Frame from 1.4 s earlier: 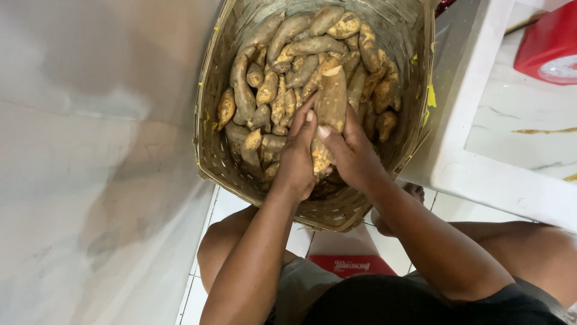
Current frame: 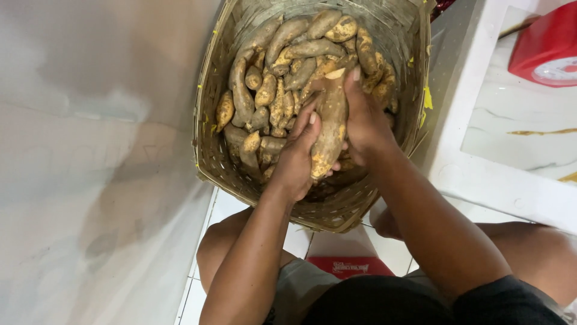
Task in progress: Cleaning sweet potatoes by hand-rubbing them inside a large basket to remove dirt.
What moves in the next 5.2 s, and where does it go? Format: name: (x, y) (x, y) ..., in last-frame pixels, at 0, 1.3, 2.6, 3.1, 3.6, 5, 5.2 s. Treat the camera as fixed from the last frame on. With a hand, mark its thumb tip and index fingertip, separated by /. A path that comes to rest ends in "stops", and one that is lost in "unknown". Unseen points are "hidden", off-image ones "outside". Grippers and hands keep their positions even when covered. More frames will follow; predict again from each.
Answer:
large sweet potato with a cut tip: (330, 124) (318, 120) (320, 118) (319, 117) (320, 122) (315, 125) (311, 139)
left hand: (313, 113)/(323, 96) (301, 110)/(303, 90) (302, 112)/(308, 92) (303, 110)/(308, 92) (310, 115)/(313, 96) (323, 119)/(306, 102) (291, 100)/(307, 113)
right hand: (351, 71)/(323, 99) (311, 105)/(327, 68) (324, 98)/(334, 61) (311, 101)/(320, 68) (315, 111)/(306, 98) (337, 135)/(317, 113) (325, 150)/(322, 113)

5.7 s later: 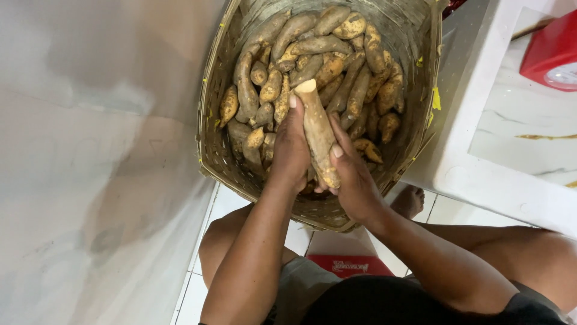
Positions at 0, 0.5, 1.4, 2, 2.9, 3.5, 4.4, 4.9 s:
large sweet potato with a cut tip: (318, 134) (325, 134) (323, 135) (326, 137) (331, 118) (328, 121) (320, 135) (324, 137)
left hand: (300, 95)/(315, 107) (307, 101)/(322, 116) (314, 103)/(316, 103) (321, 107)/(320, 101) (358, 133)/(326, 95) (339, 121)/(327, 109) (321, 107)/(307, 100) (325, 111)/(324, 105)
right hand: (335, 144)/(327, 108) (342, 139)/(324, 118) (342, 136)/(314, 160) (340, 145)/(333, 117) (355, 128)/(342, 107) (352, 132)/(331, 112) (339, 149)/(333, 122) (343, 150)/(335, 122)

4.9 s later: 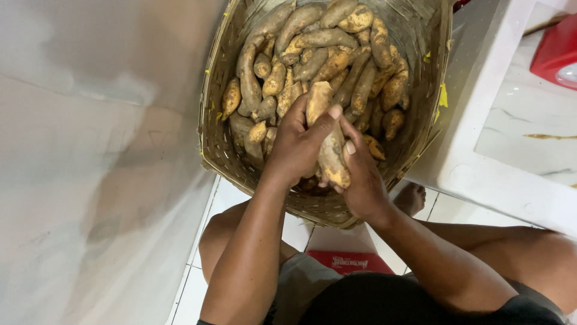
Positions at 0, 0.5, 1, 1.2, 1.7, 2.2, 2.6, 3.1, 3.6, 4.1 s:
large sweet potato with a cut tip: (328, 135) (330, 128) (339, 126) (338, 130) (331, 123) (332, 132) (330, 135) (329, 136) (329, 148) (359, 109)
left hand: (330, 108)/(329, 102) (339, 121)/(326, 96) (338, 112)/(334, 95) (333, 106)/(337, 108) (337, 106)/(328, 98) (324, 101)/(327, 104) (329, 102)/(334, 108) (323, 102)/(330, 106) (332, 107)/(329, 108) (319, 233)/(308, 207)
right hand: (347, 148)/(339, 120) (353, 139)/(337, 113) (362, 137)/(344, 109) (360, 136)/(341, 109) (356, 139)/(339, 109) (356, 144)/(333, 120) (345, 148)/(336, 117) (343, 144)/(335, 115) (342, 156)/(339, 129) (387, 113)/(351, 100)

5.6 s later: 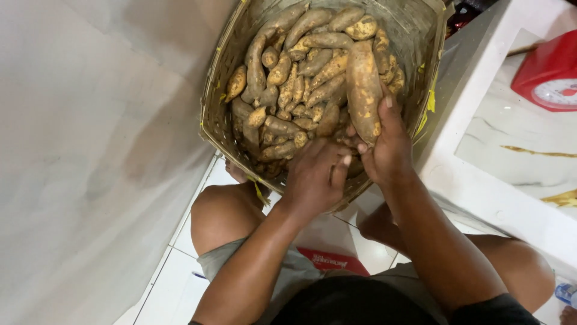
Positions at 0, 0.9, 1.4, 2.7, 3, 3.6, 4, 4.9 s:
large sweet potato with a cut tip: (364, 92) (340, 103) (342, 111) (342, 109) (341, 108) (340, 107) (341, 104) (333, 97)
left hand: (342, 157)/(344, 155) (320, 88)/(341, 96) (332, 101)/(343, 110) (325, 93)/(342, 108) (325, 86)/(344, 103) (325, 90)/(340, 103) (331, 86)/(346, 95) (317, 91)/(331, 92)
right hand: (388, 95)/(372, 77) (355, 123)/(354, 99) (351, 71)/(329, 96) (339, 94)/(325, 113) (339, 85)/(320, 104) (347, 76)/(325, 112) (334, 83)/(323, 99) (347, 61)/(325, 84)

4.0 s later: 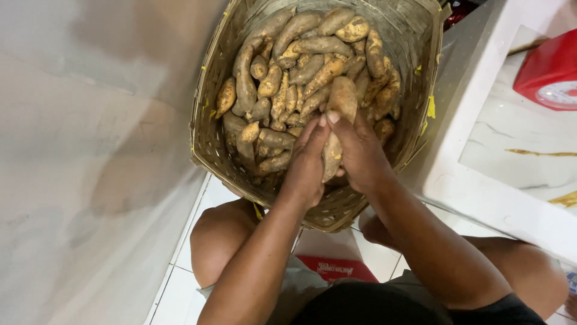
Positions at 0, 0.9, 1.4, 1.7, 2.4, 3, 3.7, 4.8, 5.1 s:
large sweet potato with a cut tip: (337, 127) (329, 119) (334, 120) (336, 120) (334, 119) (328, 118) (329, 124) (329, 143) (330, 134)
left hand: (326, 112)/(341, 116) (312, 115)/(326, 112) (319, 116)/(328, 107) (327, 116)/(329, 104) (317, 118)/(320, 100) (312, 120)/(317, 104) (318, 119)/(315, 105) (330, 130)/(310, 117) (334, 125)/(312, 110)
right hand: (329, 107)/(318, 121) (341, 86)/(319, 107) (340, 98)/(323, 103) (348, 79)/(324, 99) (334, 119)/(333, 101) (321, 119)/(329, 97) (338, 130)/(330, 109) (345, 154)/(344, 121) (344, 152)/(346, 119)

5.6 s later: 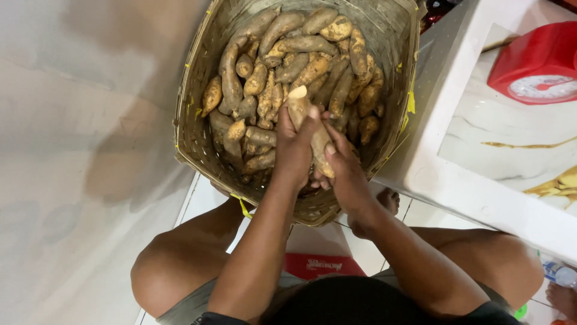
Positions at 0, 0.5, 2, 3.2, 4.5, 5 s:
large sweet potato with a cut tip: (313, 131) (313, 127) (321, 133) (328, 122) (341, 108) (330, 105)
left hand: (312, 113)/(305, 101) (323, 116)/(311, 108) (306, 117)/(305, 101) (319, 109)/(321, 93) (330, 115)/(324, 89) (331, 119)/(315, 94)
right hand: (330, 147)/(322, 129) (335, 134)/(324, 138) (325, 128)/(323, 102) (335, 102)/(316, 110) (350, 70)/(324, 84) (336, 76)/(316, 92)

